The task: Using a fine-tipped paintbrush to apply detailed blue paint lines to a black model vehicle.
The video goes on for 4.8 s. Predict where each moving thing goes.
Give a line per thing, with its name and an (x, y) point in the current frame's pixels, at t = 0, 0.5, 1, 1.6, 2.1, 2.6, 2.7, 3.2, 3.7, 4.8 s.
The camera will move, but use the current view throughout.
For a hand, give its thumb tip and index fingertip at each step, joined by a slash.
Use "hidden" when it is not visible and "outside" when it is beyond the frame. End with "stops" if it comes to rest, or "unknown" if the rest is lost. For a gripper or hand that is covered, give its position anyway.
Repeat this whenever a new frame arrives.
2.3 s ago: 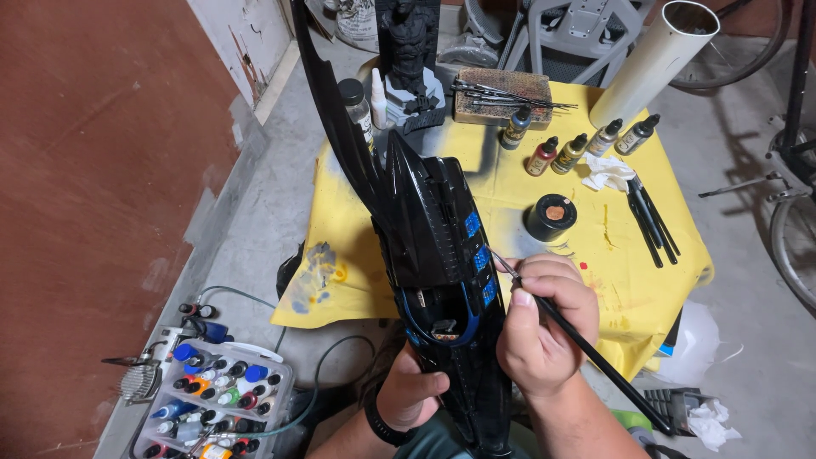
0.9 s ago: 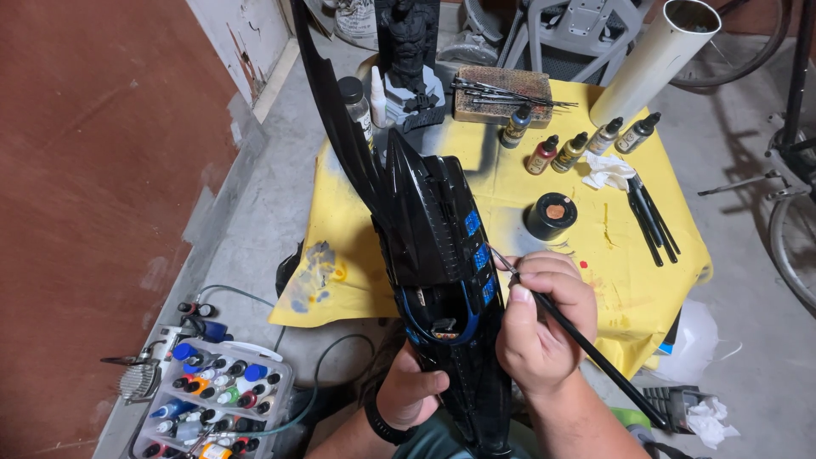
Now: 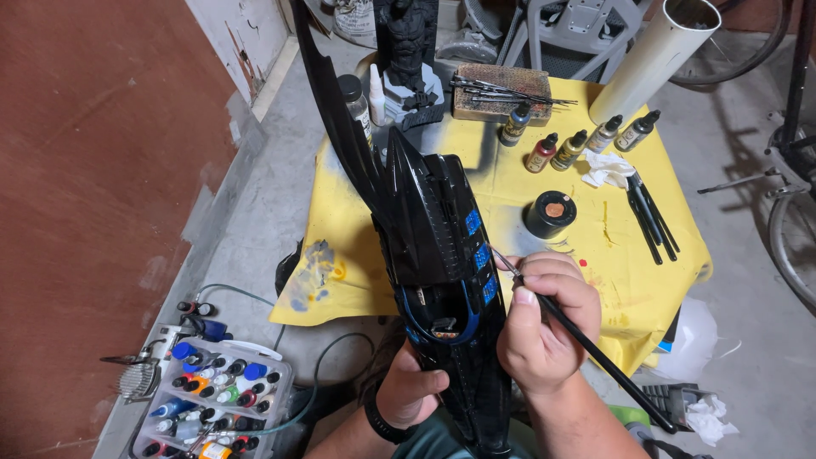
black model vehicle with blue details: (440, 292) (440, 293) (440, 292) (419, 284) (402, 279) (401, 286) (403, 284) (416, 290) (433, 292) (454, 310)
fine-tipped black paintbrush: (583, 339) (580, 337) (587, 342) (652, 345) (698, 299) (639, 228) (633, 225) (661, 278) (639, 332) (661, 352)
left hand: (450, 374)/(456, 322) (450, 373)/(456, 319) (450, 374)/(458, 323) (422, 361)/(440, 322) (399, 350)/(420, 308) (394, 351)/(400, 297) (395, 349)/(401, 292) (414, 359)/(421, 308) (442, 373)/(451, 315) (453, 392)/(457, 313)
right hand: (524, 289)/(532, 287) (520, 287)/(527, 283) (523, 291)/(531, 287) (598, 301)/(602, 294) (648, 266)/(655, 256) (605, 221)/(602, 216) (599, 222)/(595, 217) (599, 243)/(602, 239) (578, 290)/(585, 278) (572, 297)/(573, 281)

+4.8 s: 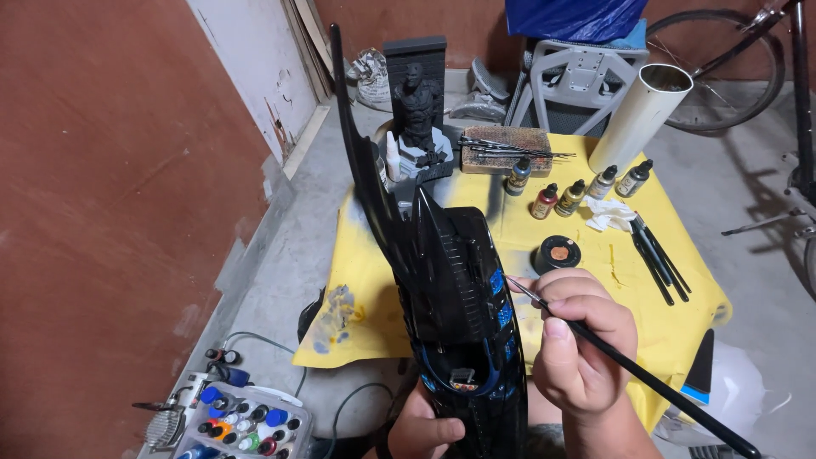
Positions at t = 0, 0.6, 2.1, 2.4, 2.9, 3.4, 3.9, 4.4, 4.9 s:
black model vehicle with blue details: (462, 344) (463, 346) (464, 346) (463, 346) (464, 346) (465, 345) (461, 338) (431, 314) (435, 343)
fine-tipped black paintbrush: (634, 370) (628, 371) (629, 364) (635, 364) (635, 363) (634, 362) (668, 346) (670, 332) (597, 276)
left hand: (462, 422)/(466, 348) (463, 423)/(462, 349) (464, 424)/(468, 354) (464, 424)/(466, 353) (465, 422)/(465, 349) (466, 422)/(466, 352) (463, 416)/(462, 347) (396, 388)/(421, 340) (377, 383)/(418, 345)
right hand: (556, 323)/(556, 310) (550, 321)/(552, 308) (556, 319)/(556, 306) (558, 323)/(560, 310) (560, 321)/(562, 309) (560, 320)/(562, 307) (590, 307)/(593, 302) (645, 286)/(636, 266) (582, 265)/(559, 235)

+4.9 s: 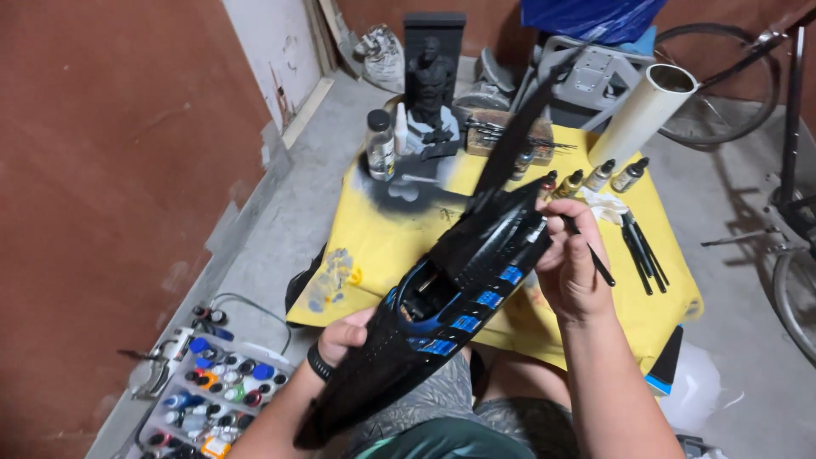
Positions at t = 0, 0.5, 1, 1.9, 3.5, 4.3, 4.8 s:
black model vehicle with blue details: (433, 303) (429, 291) (426, 242) (402, 246) (351, 245) (382, 277) (402, 276)
fine-tipped black paintbrush: (592, 252) (586, 262) (603, 278) (548, 319) hidden (482, 378) (507, 377)
left hand: (374, 336)/(416, 306) (359, 282)/(402, 271) (282, 205)/(390, 200) (306, 259)/(369, 191) (284, 248)/(308, 199) (334, 286)/(380, 221) (358, 276)/(403, 238)
right hand: (580, 240)/(560, 213) (565, 248)/(556, 220) (581, 248)/(580, 224) (520, 311)/(549, 261) unknown

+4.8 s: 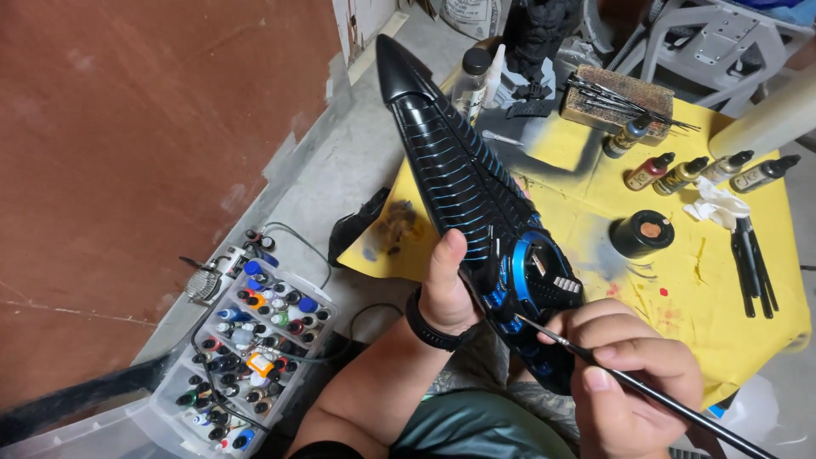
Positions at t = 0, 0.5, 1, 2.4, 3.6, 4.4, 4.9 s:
fine-tipped black paintbrush: (637, 388) (614, 393) (597, 389) (586, 393) stops
left hand: (455, 233)/(511, 199) (472, 225)/(520, 197) (476, 221)/(513, 195) stops
right hand: (592, 374)/(605, 358) (558, 362)/(572, 352) (543, 355)/(560, 345) (528, 349)/(544, 341) stops

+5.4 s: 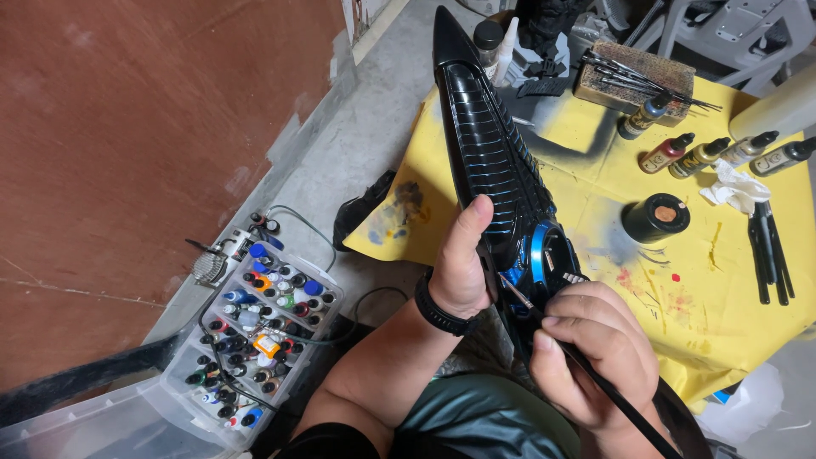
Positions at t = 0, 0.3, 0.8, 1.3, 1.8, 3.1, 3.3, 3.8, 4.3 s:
fine-tipped black paintbrush: (594, 375) (595, 376) (596, 376) (594, 375) (596, 374) (598, 372) (598, 372) (600, 374) (666, 359)
left hand: (484, 198)/(520, 174) (484, 199)/(521, 177) (483, 200)/(521, 176) (482, 199)/(520, 178) (482, 200)/(520, 177) (488, 197)/(512, 167) (488, 196)/(514, 171) (487, 197)/(515, 172) (484, 191)/(497, 157)
right hand: (537, 334)/(553, 325) (538, 335)/(550, 327) (540, 337)/(553, 328) (539, 333)/(553, 326) (542, 336)/(555, 325) (545, 333)/(558, 323) (544, 335)/(558, 326) (547, 338)/(560, 328) (599, 331)/(598, 311)

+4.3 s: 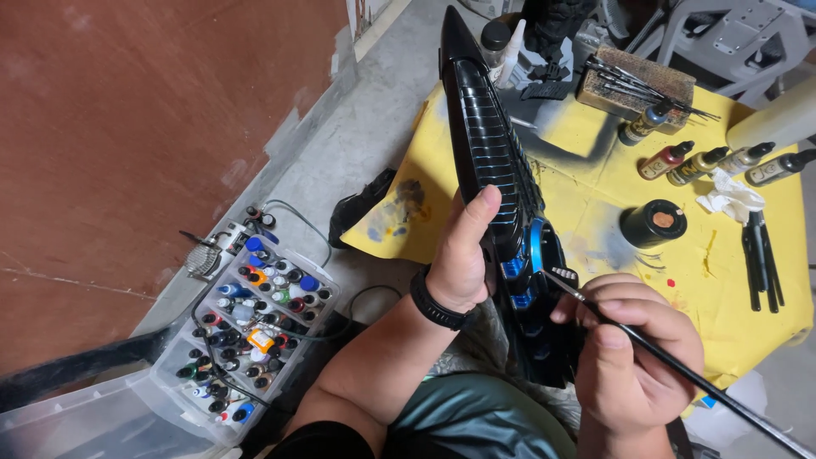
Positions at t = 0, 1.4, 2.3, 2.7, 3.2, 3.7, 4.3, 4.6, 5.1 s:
fine-tipped black paintbrush: (669, 361) (653, 353) (647, 355) stops
left hand: (491, 190)/(504, 157) (502, 192)/(514, 169) (503, 193)/(514, 170) (502, 193)/(514, 171) (501, 193)/(514, 168) stops
right hand: (604, 331)/(603, 312) (563, 311)/(566, 303) stops

